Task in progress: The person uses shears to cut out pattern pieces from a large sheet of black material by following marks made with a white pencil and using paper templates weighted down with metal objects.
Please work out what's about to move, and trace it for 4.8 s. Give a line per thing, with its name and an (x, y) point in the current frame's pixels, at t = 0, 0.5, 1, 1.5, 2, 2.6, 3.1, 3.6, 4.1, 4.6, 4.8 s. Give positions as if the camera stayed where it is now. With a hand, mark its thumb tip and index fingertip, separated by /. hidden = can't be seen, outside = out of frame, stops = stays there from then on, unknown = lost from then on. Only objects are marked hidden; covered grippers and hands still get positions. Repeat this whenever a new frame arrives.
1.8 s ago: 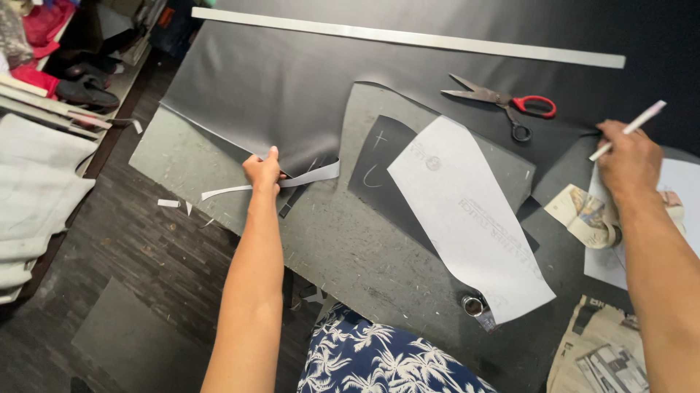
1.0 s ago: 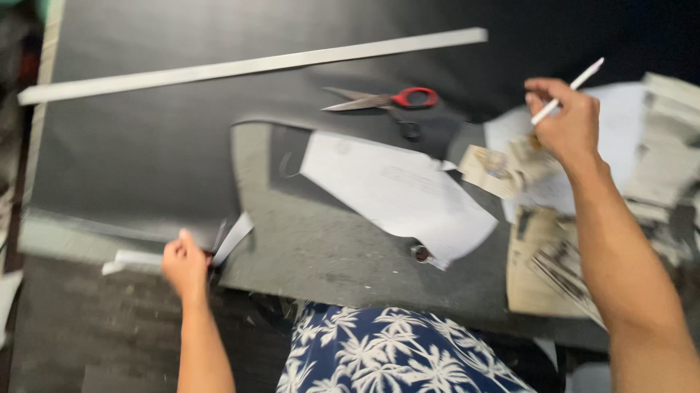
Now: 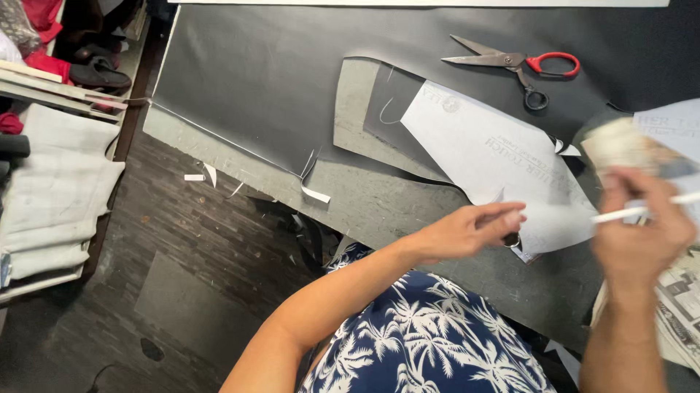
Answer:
white pencil: (647, 209) (419, 239) (291, 188) (274, 138) (281, 136) (338, 134) (336, 137) (344, 142) (349, 146) (364, 160) (469, 243)
long newspaper template: (634, 158) (434, 155) (276, 131) (238, 127) (228, 111) (239, 113) (240, 117) (246, 118) (247, 118) (248, 122) (248, 127)
left hand: (514, 218)/(528, 208) (384, 169)/(409, 151) (227, 93)/(241, 89) (160, 84)/(154, 77) (196, 110)/(180, 88) (197, 109)/(174, 84) (200, 113)/(168, 86) (209, 114)/(174, 86) (214, 113)/(176, 79) (223, 120)/(189, 85) (216, 121)/(181, 87)
right hand: (615, 189)/(617, 181) (394, 246)/(379, 229) (290, 203)/(269, 196) (278, 157)/(261, 153) (278, 148)/(264, 129) (294, 143)/(325, 114) (291, 145)/(328, 114) (299, 150)/(336, 119) (303, 151)/(342, 123) (321, 158)/(355, 135) (449, 220)/(468, 221)

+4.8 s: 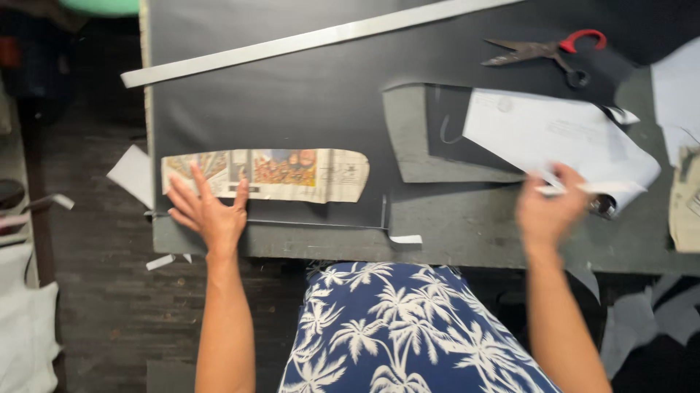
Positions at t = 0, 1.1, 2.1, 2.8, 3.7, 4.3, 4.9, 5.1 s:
white pencil: (563, 189) (611, 174) (511, 194) (189, 171) (318, 157) (472, 151) (567, 213) (570, 206)
long newspaper template: (266, 175) (257, 192) (256, 187) (257, 183) (264, 181) (270, 175) (262, 171) (263, 174)
metal socket: (600, 204) hidden (452, 189) (152, 209) (295, 185) (435, 159) (429, 158) (429, 158)
left hand: (249, 183)/(192, 164) (241, 202)/(184, 192) (243, 198)/(185, 188) (244, 205)/(159, 212) (224, 201)/(167, 182) (330, 188)/(318, 165) (332, 185)/(320, 162) (340, 186)/(319, 159)
right hand: (530, 177)/(550, 170) (598, 165)/(610, 161) (457, 188)/(472, 169) (205, 203)/(161, 191) (300, 187)/(282, 164) (427, 171)/(439, 139) (505, 207)/(535, 200) (505, 201)/(524, 193)

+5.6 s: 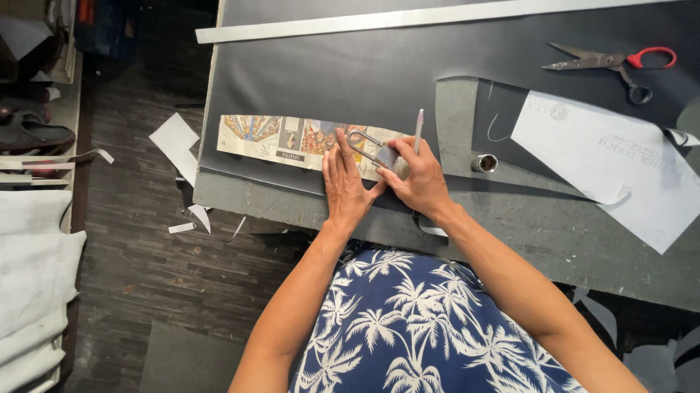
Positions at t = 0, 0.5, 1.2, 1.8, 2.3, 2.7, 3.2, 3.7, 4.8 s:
white pencil: (418, 136) (420, 145) (423, 151) (424, 149) (426, 149) (464, 146) (525, 147) (359, 109) (459, 177)
long newspaper template: (317, 145) (321, 147) (318, 151) (320, 150) (318, 148) (324, 146) (325, 150) (333, 146) (332, 141)
metal socket: (486, 164) (486, 164) (486, 164) (486, 164) (486, 164) (486, 164) (479, 154) (327, 133) (262, 98)
silver padlock: (375, 152) (390, 152) stops
left hand: (392, 178)/(337, 132) (327, 169)/(302, 141) unknown
right hand: (383, 171)/(391, 144) (387, 176)/(395, 141) (388, 182)/(394, 153) (390, 181)/(395, 150) (392, 181)/(397, 150) (420, 178)/(431, 144) (476, 168)/(490, 144) (335, 147)/(331, 121) (454, 165)/(454, 156)

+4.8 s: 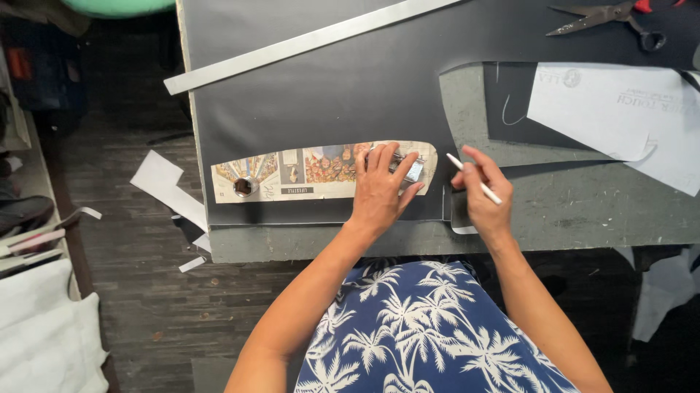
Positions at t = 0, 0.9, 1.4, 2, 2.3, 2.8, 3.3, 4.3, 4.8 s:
white pencil: (474, 178) (474, 169) (500, 188) (629, 248) outside outside outside (480, 150) outside
long newspaper template: (324, 171) (335, 160) (353, 196) stops
brass padlock: hidden hidden hidden outside outside outside outside (358, 216) (358, 216)
long metal ruler: (312, 42) (312, 42) (312, 42) outside outside outside stops
left hand: (420, 184)/(415, 151) (420, 176)/(433, 144) (402, 151)/(395, 109) (337, 55)/(331, 17) (375, 11)/outside (436, 146)/(419, 122) (397, 184)/(380, 167) (416, 227)/(404, 211) (464, 191)/(461, 170)
right hand: (466, 168)/(461, 157) (451, 163)/(453, 149) (473, 178)/(477, 162) (602, 242)/(610, 222) outside outside unknown

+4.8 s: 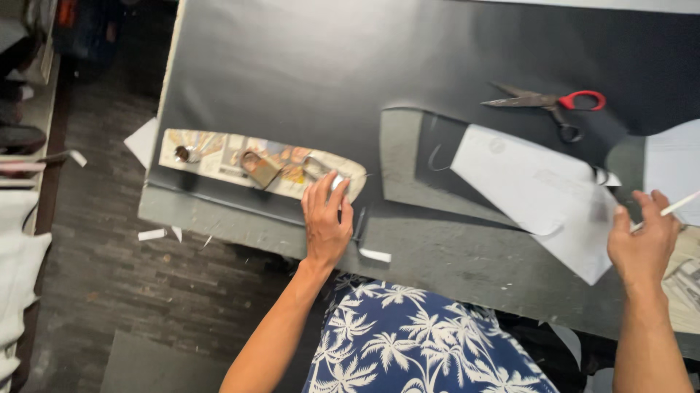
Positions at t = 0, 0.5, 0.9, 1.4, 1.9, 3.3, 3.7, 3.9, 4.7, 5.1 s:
white pencil: (667, 211) (626, 219) (626, 219) (626, 219) (626, 219) (626, 219) (626, 219) (626, 219) hidden hidden
red-handled shears: (549, 102) (549, 102) (549, 102) (549, 102) (549, 102) (549, 102) (527, 101) (511, 96) (306, 309) (221, 325)
left hand: (349, 198)/(349, 178) (515, 256)/(526, 227) (555, 253)/(553, 222) (511, 280)/(494, 259) (504, 289)/(489, 267) (561, 255)/(564, 222) (332, 210)/(326, 187) (311, 211)/(309, 185) (281, 215)/(293, 189) (256, 230)/(271, 210)
right hand: (617, 213)/(633, 201) outside outside outside outside (618, 150)/(620, 132) (545, 133)/(542, 109) (541, 137)/(532, 112) (283, 351)/(294, 327) (175, 354)/(193, 344)

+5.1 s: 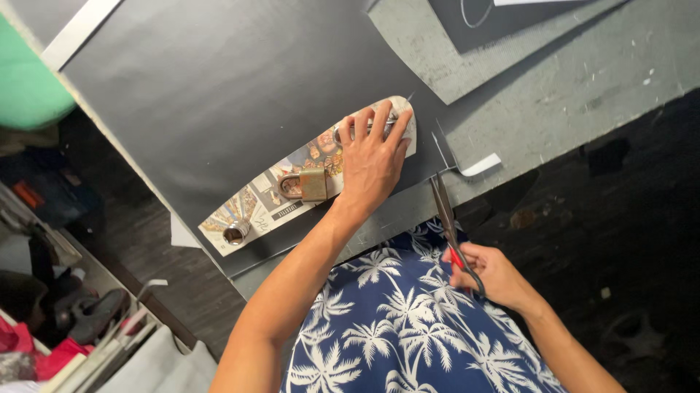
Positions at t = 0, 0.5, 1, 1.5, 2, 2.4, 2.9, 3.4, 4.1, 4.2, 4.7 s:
red-handled shears: (452, 235) (422, 237) (417, 237) (415, 235) (413, 215) (422, 201) (432, 182) (451, 156) (486, 96) (489, 84) (504, 21)
left hand: (407, 143)/(407, 110) (400, 157)/(393, 115) (400, 162)/(394, 122) (398, 163)/(392, 120) (395, 170)/(390, 116) (399, 167)/(392, 113) (404, 163)/(394, 107) (413, 153)/(406, 100) (417, 128)/(413, 71) (420, 124)/(414, 65) (434, 99)/(414, 43)
right hand: (448, 279)/(446, 264) (399, 273)/(409, 257) (392, 273)/(403, 257) (390, 273)/(402, 261) (388, 253)/(398, 242) (399, 239)/(409, 228) (413, 222)/(421, 210) (444, 201)/(449, 187) (499, 143)/(501, 130) (507, 132)/(508, 117) (550, 62)/(541, 44)

